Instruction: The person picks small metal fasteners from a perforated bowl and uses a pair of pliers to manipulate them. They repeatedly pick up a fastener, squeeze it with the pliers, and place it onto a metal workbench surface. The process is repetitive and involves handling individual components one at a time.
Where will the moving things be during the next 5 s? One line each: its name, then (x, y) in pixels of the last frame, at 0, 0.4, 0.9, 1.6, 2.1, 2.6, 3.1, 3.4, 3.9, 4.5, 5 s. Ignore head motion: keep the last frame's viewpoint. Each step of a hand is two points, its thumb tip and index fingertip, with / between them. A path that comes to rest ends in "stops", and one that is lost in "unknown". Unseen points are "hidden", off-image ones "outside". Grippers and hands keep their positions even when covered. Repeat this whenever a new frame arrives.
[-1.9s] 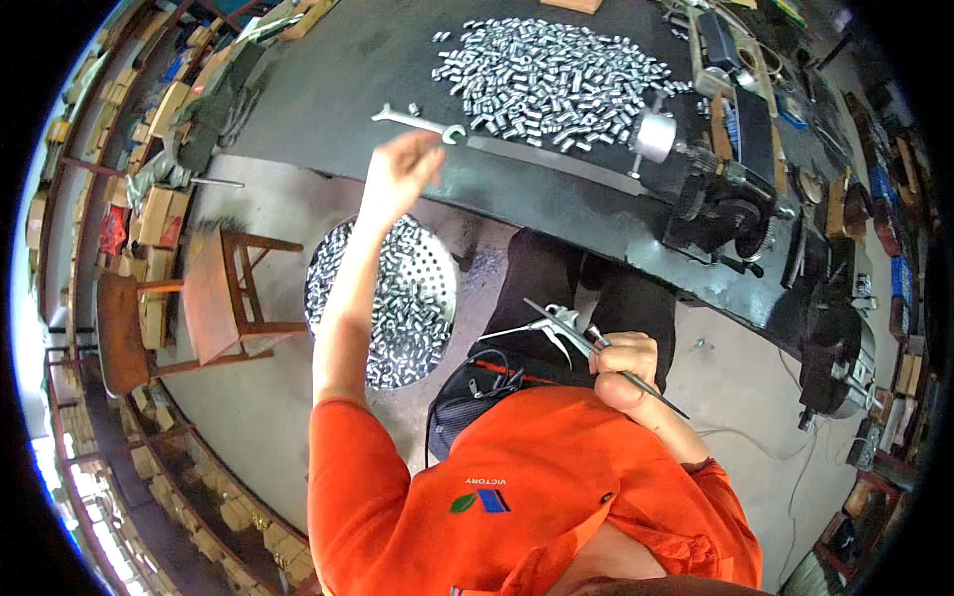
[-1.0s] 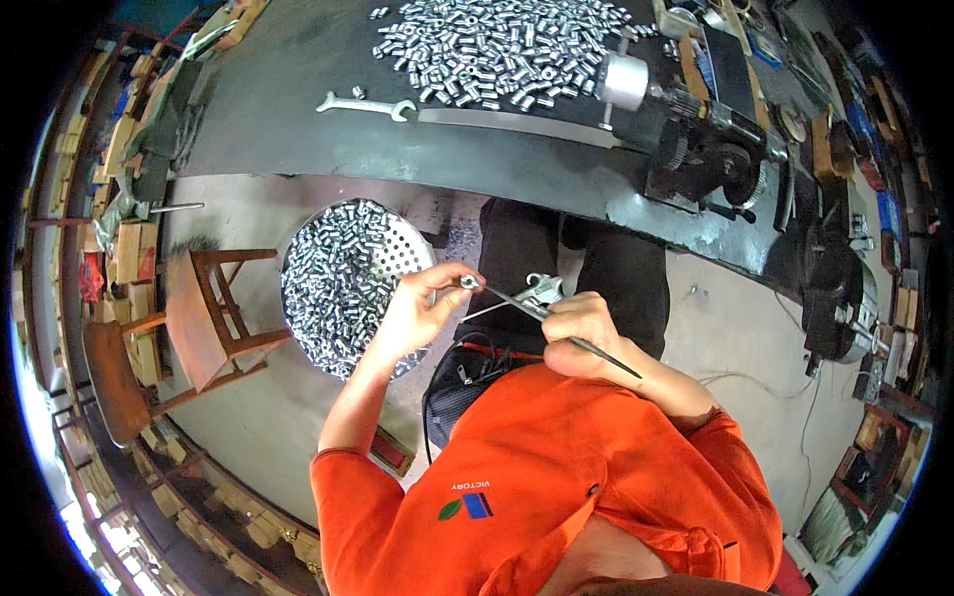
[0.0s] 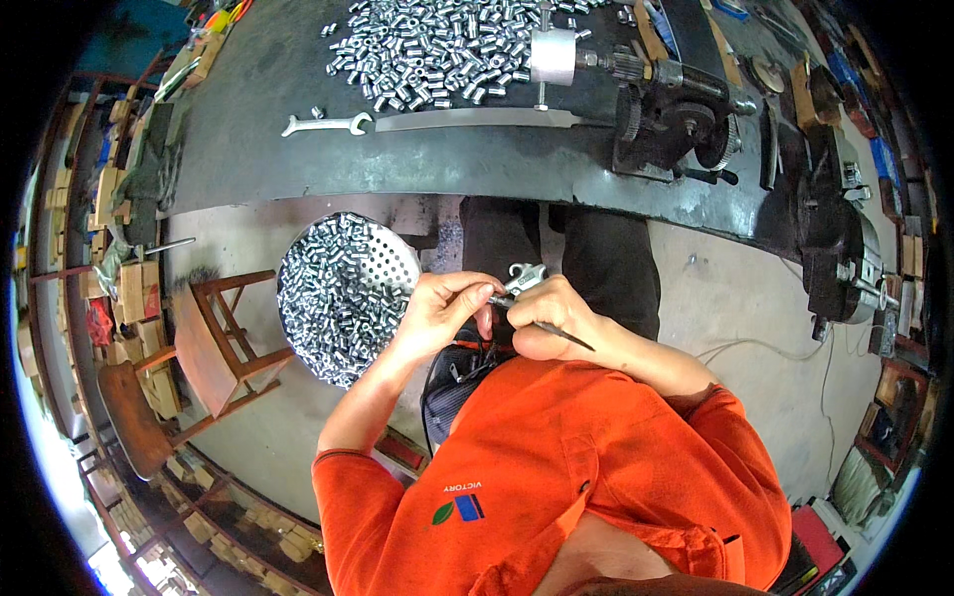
slim metal hand file: (534, 322) (531, 317) (531, 313) (583, 302) (574, 316) (574, 299) (565, 292) (570, 281) (563, 297) (552, 305) (550, 300)
small silver cylindrical fastener: (489, 295) (494, 291) (497, 286) (448, 257) (460, 265) (427, 252) (508, 217) (488, 213) (501, 258) (508, 266) (516, 270)
left hand: (488, 289)/(503, 295) (489, 283)/(500, 286) (495, 270)/(487, 301) (453, 267)/(456, 248) (459, 273)/(459, 257) (434, 258)/(432, 240) (486, 211)/(516, 207) (466, 204)/(500, 205) (496, 253)/(511, 245) (504, 258)/(507, 276) (513, 260)/(514, 279)
right hand: (524, 340)/(544, 331) (522, 333)/(538, 325) (521, 328)/(539, 321) (575, 326)/(594, 319) (558, 344)/(586, 329) (545, 316)/(580, 304) (527, 302)/(557, 294) (538, 307)/(560, 298) (542, 312)/(572, 302) (536, 316)/(559, 309) (541, 316)/(563, 306)

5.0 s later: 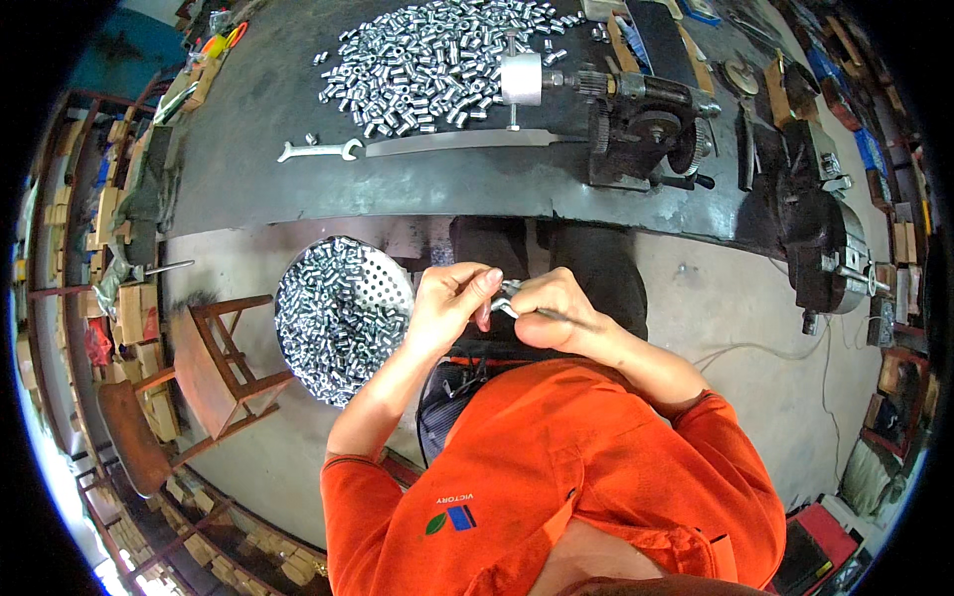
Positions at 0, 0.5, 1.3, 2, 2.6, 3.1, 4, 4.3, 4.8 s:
slim metal hand file: (534, 310) (569, 296) (576, 305) (578, 286) (561, 308) (547, 304) (523, 321) stops
small silver cylindrical fastener: (499, 283) (448, 247) (461, 251) hidden hidden hidden hidden hidden hidden
small silver cylindrical fastener: hidden hidden hidden hidden hidden hidden (427, 289) (464, 303) (486, 308)
left hand: (496, 273)/(499, 292) (452, 250)/(454, 236) (456, 258)/(458, 240) (434, 83)/(423, 61) (514, 282)/(526, 287) (368, 288)/(366, 284) (411, 286)/(429, 279) (448, 287)/(473, 297) (480, 303)/(488, 298)
right hand: (526, 326)/(547, 316) (561, 316)/(582, 308) (557, 337)/(591, 316) (564, 309)/(594, 305) (536, 319)/(552, 315) (541, 317)/(558, 313) (513, 334)/(535, 328) stops

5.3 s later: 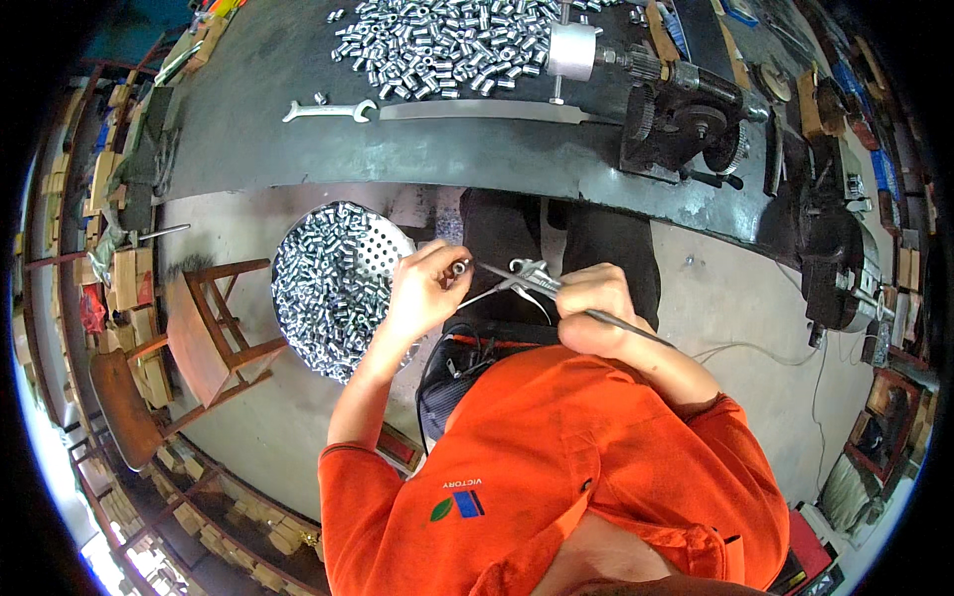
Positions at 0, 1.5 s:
left hand: (469, 274)/(470, 259) (350, 220)/(346, 201)

